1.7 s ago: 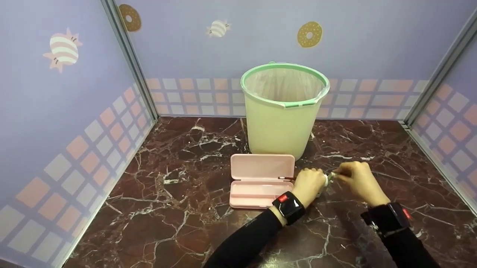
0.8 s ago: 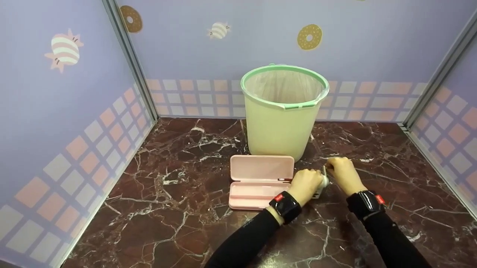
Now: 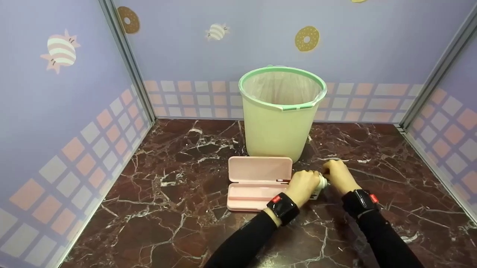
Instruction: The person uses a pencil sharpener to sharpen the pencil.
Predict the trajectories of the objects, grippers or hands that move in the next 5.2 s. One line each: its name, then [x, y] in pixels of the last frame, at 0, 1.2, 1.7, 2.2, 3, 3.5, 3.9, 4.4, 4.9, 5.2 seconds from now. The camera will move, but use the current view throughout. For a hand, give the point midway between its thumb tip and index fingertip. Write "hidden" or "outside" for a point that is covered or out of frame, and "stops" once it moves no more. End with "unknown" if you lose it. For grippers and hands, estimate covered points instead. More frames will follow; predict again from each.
right hand: [322, 174] [323, 195] [328, 196] [327, 196] [328, 190] [327, 189] [329, 185] [328, 184] [329, 177] [327, 171]

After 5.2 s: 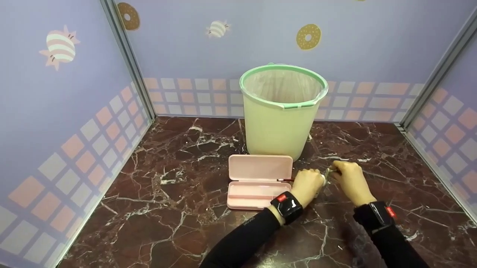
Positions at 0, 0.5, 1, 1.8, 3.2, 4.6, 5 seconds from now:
right hand: [327, 169] [325, 164] [323, 164] [322, 167] [319, 172] [321, 182] [322, 191]

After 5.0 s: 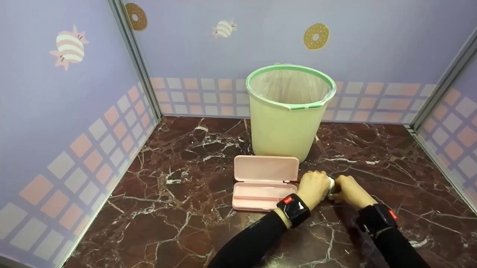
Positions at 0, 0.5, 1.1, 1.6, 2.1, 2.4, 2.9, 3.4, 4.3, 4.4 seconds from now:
right hand: [329, 193] [335, 198] [335, 193] [335, 189] [335, 177] [334, 171] [330, 166] [329, 167] [328, 174] [327, 177]

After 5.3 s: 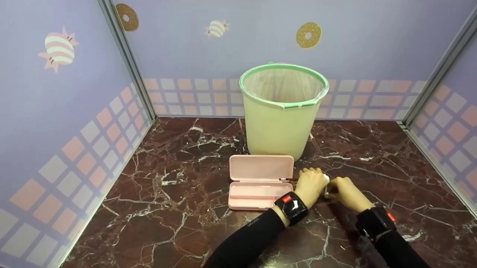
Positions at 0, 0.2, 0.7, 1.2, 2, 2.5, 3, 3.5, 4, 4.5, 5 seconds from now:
right hand: [324, 193] [323, 195] [332, 187] [331, 172] [324, 169] [323, 176] [325, 194] [331, 191] [333, 184] [329, 167] [324, 169]

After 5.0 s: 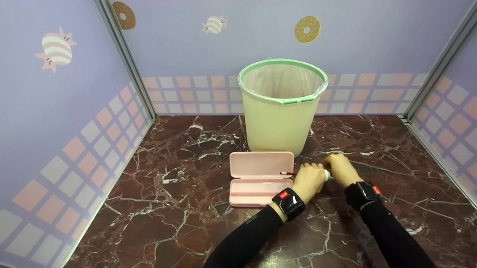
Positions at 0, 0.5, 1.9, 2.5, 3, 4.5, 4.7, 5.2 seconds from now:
right hand: [325, 165] [324, 174] [334, 179] [331, 167] [328, 160] [328, 189] [329, 189] [333, 182]

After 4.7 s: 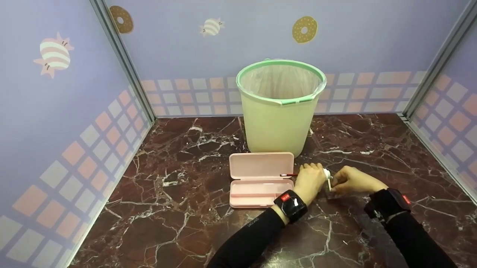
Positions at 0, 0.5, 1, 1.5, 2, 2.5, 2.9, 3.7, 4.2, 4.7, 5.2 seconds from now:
right hand: [329, 189] [333, 182] [331, 170] [328, 160] [327, 159] [326, 157] [322, 161] [322, 180] [327, 188] [330, 186] [331, 169]

